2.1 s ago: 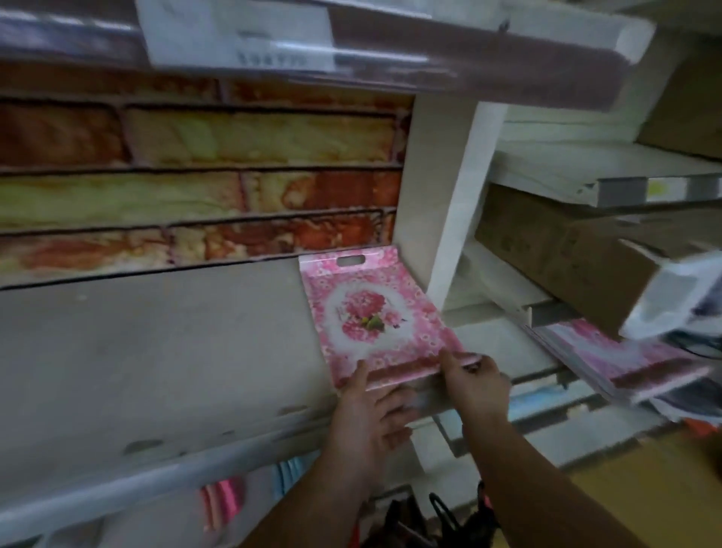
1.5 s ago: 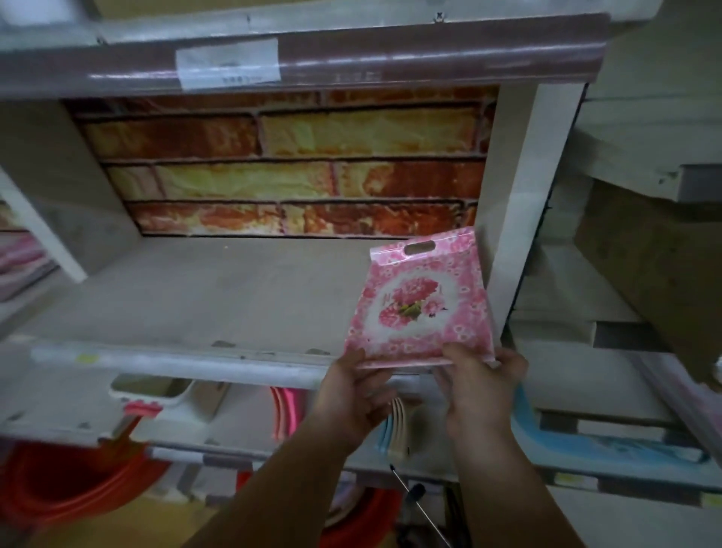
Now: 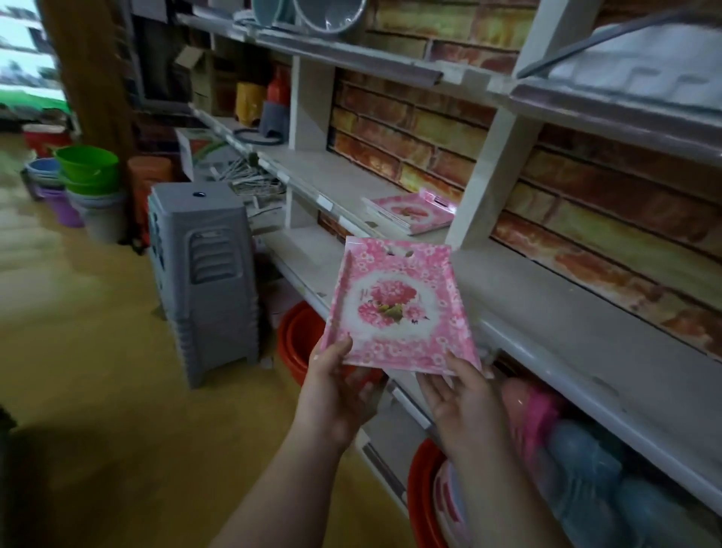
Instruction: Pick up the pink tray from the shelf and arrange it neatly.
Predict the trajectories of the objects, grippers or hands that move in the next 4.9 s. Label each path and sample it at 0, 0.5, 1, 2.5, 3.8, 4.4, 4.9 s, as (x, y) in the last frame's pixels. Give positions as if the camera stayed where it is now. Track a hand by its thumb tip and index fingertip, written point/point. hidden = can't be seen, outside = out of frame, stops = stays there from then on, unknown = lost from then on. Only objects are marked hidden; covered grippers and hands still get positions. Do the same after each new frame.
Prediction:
pink floral tray: (395, 305) (321, 255) (292, 266) (367, 181) (389, 167) (383, 171) (381, 167)
left hand: (358, 345)/(358, 326) (296, 299)/(287, 284) (268, 305)/(260, 301) (334, 191)/(342, 199) (362, 162)/(367, 175) (357, 179)/(357, 186) (377, 188)/(378, 194)
right hand: (440, 358)/(448, 342) (362, 295)/(361, 282) (330, 299)/(323, 290) (383, 216)/(393, 216) (412, 188)/(416, 194) (402, 220)/(401, 216) (390, 195)/(391, 202)

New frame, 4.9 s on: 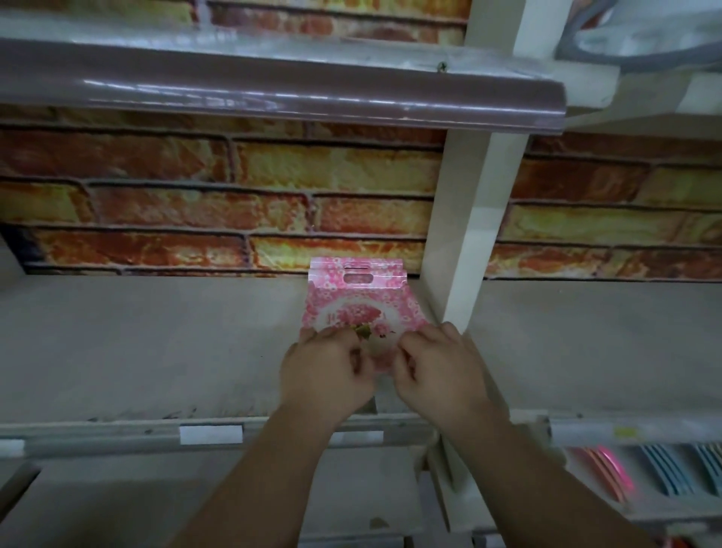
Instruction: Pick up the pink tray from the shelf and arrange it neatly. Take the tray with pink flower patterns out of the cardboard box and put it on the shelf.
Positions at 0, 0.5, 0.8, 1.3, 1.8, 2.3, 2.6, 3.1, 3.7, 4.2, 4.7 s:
pink floral tray: (361, 319) (358, 305) (359, 309) (358, 313) (378, 325) stops
left hand: (362, 356)/(357, 357) (361, 338)/(348, 345) (365, 341)/(348, 344) (426, 366)/(418, 349) outside/(709, 456) outside outside outside outside outside outside
right hand: (401, 353)/(406, 361) (393, 343)/(399, 350) (394, 339)/(398, 347) (483, 415)/(494, 409) outside outside outside outside unknown

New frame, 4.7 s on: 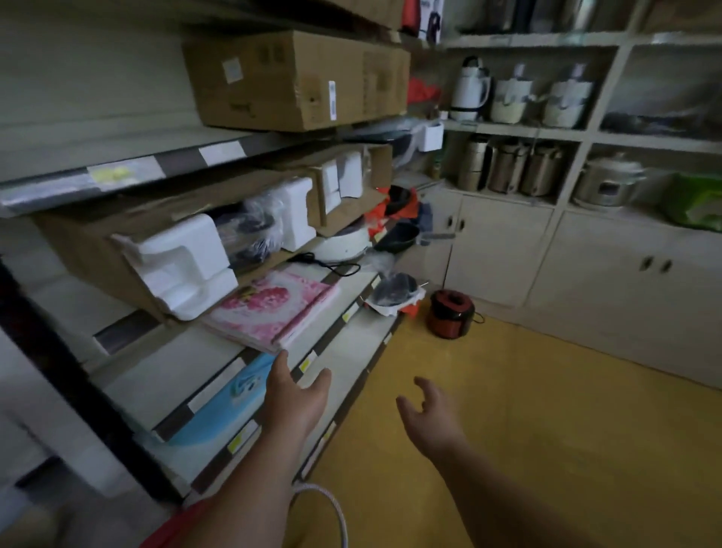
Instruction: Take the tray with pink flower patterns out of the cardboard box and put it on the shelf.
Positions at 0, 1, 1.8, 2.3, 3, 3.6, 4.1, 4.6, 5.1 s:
pink floral tray with large white center: (271, 302) (279, 314) (267, 310) (269, 304) (308, 339) outside hidden hidden hidden
left hand: (328, 363)/(284, 345) (285, 332)/(280, 334) (283, 307)/(279, 327) (276, 314)/(287, 309) (383, 381)/(394, 374) outside unknown
right hand: (400, 394)/(416, 376) (334, 277)/(342, 281) (324, 267)/(328, 279) (324, 262)/(332, 272) (408, 295)/(411, 301) (501, 448)/(524, 469) outside unknown

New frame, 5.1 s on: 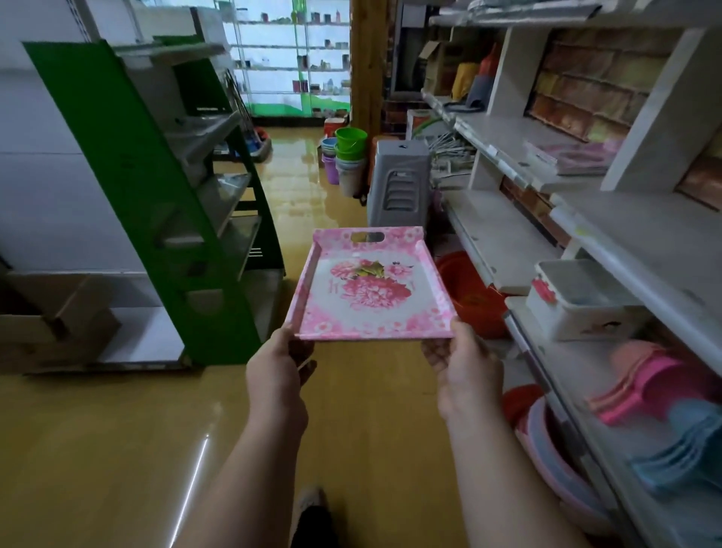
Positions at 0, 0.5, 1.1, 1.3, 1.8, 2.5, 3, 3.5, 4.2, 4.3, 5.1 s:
pink floral tray with large white center: (371, 284) (397, 229) (381, 209) (362, 184) (374, 149) (487, 160) (513, 175) (535, 176) (554, 175) (556, 173) (563, 173)
left hand: (289, 330)/(304, 327) (313, 229)/(324, 228) (319, 190)/(326, 191) (319, 170)/(324, 171) (344, 137)/(348, 136) (422, 118)/(426, 120) (443, 116)/(446, 120) (462, 118)/(471, 116) (482, 109)/(492, 114) (483, 107)/(494, 113) (486, 131)/(493, 140)
right hand: (447, 326)/(438, 325) (421, 235)/(414, 236) (399, 197)/(394, 196) (390, 176)/(387, 174) (406, 139)/(403, 138) (463, 126)/(462, 125) (472, 131)/(470, 131) (495, 137)/(494, 142) (500, 131)/(500, 135) (502, 127)/(502, 134) (488, 140)/(494, 142)

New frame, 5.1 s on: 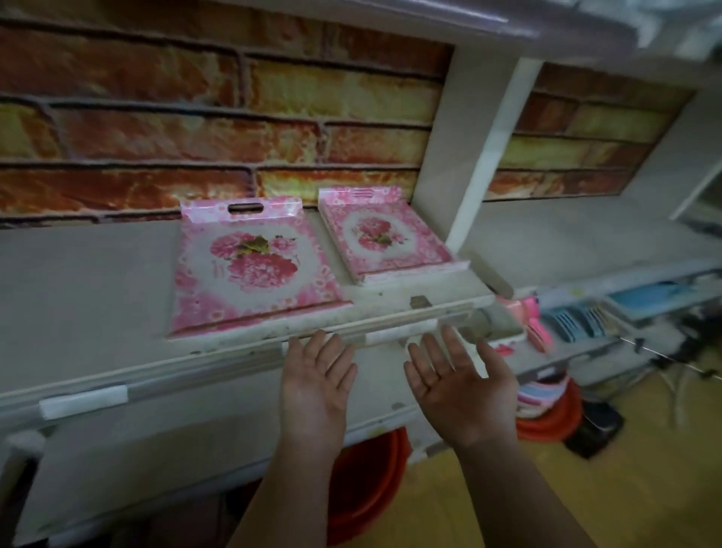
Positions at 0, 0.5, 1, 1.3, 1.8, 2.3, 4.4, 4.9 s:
left hand: (295, 338)/(329, 332) (559, 339)/(583, 350) outside outside outside outside outside outside
right hand: (470, 341)/(434, 330) outside/(699, 387) outside outside outside outside outside outside

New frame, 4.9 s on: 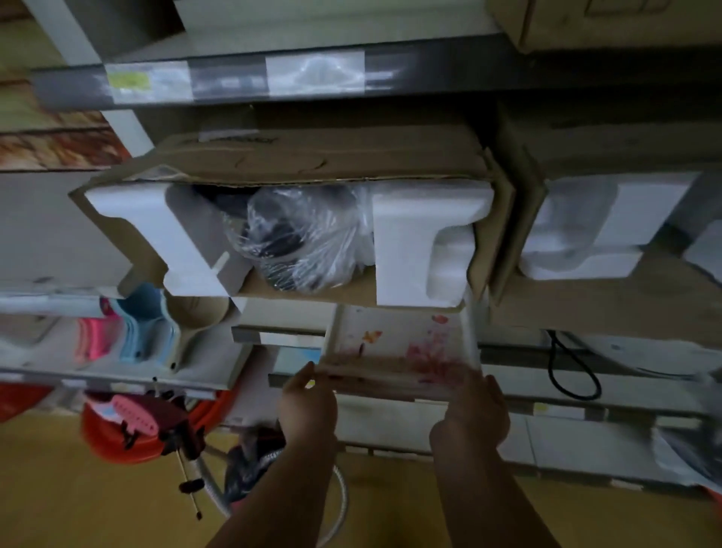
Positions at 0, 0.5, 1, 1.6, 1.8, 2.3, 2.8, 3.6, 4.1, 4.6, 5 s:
white tray with pink blossoms: (400, 345) (395, 335) (232, 430) outside outside outside outside outside outside outside outside
left hand: (326, 370)/(321, 361) (327, 335)/(333, 330) outside/(128, 527) outside unknown
right hand: (470, 370)/(468, 363) (456, 361)/(466, 354) outside/(296, 542) outside outside outside outside outside outside outside outside

